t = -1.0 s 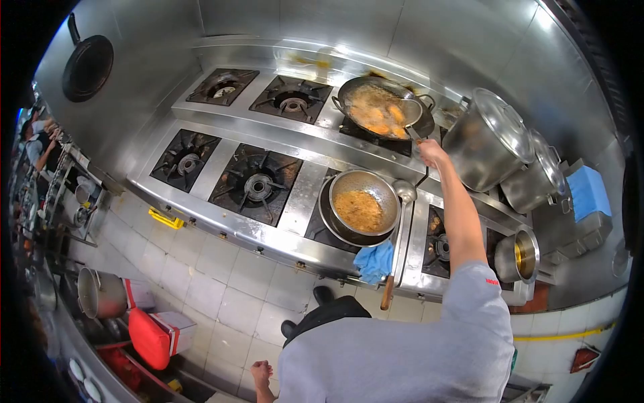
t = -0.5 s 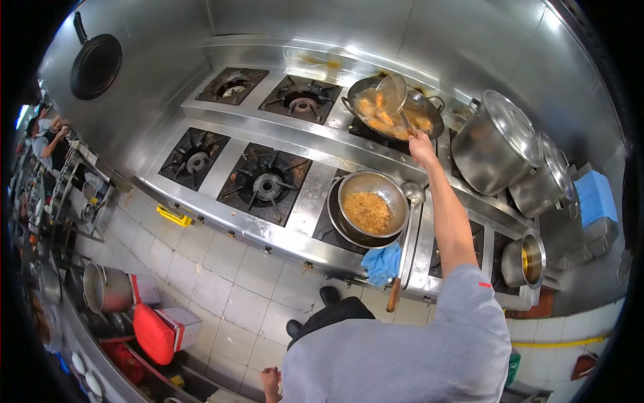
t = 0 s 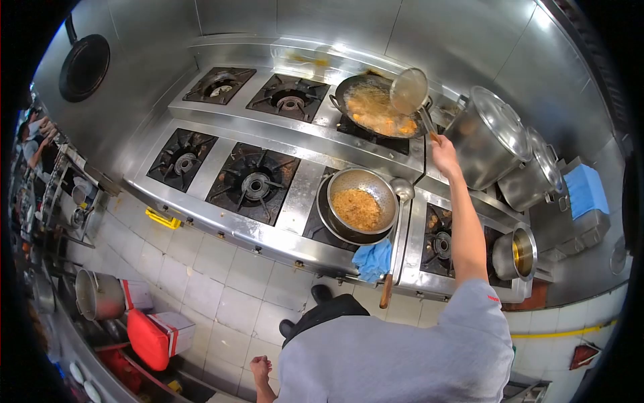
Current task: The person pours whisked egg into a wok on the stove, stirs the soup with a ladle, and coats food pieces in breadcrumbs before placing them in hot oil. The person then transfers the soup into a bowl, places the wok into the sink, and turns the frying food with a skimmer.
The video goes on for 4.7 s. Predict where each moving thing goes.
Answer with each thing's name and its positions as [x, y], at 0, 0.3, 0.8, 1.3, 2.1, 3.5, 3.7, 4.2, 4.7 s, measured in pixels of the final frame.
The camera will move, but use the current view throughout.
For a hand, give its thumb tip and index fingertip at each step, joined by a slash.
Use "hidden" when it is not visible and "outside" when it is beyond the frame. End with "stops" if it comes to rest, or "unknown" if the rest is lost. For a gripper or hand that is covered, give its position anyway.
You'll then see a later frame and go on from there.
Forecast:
wire mesh skimmer with wooden handle: [413, 96] [422, 113] [390, 103] [395, 93] [404, 107] [368, 205] [364, 214] [440, 110] [395, 106]
right hand: [433, 137]/[433, 133] [434, 144]/[436, 145] [399, 136]/[396, 137] [412, 131]/[409, 131] [422, 140]/[419, 141] [396, 286]/[397, 264] [399, 281]/[398, 265] [445, 152]/[449, 144] [411, 138]/[412, 133]

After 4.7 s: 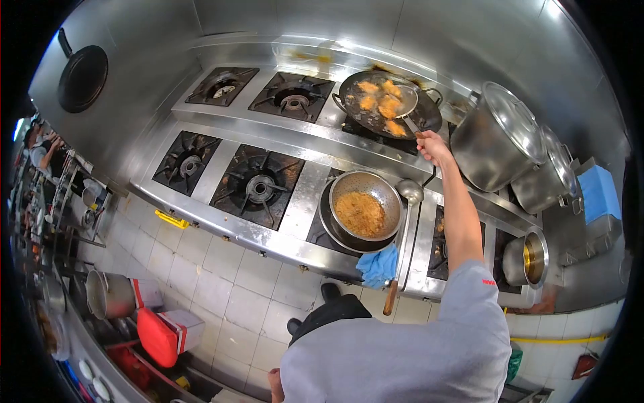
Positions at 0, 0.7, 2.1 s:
wire mesh skimmer with wooden handle: [401, 105] [408, 89] [390, 93]
left hand: [280, 365]/[281, 367] [270, 356]/[270, 357] [267, 356]/[267, 357]
right hand: [419, 139]/[419, 134] [433, 148]/[436, 139] [413, 136]/[415, 129]

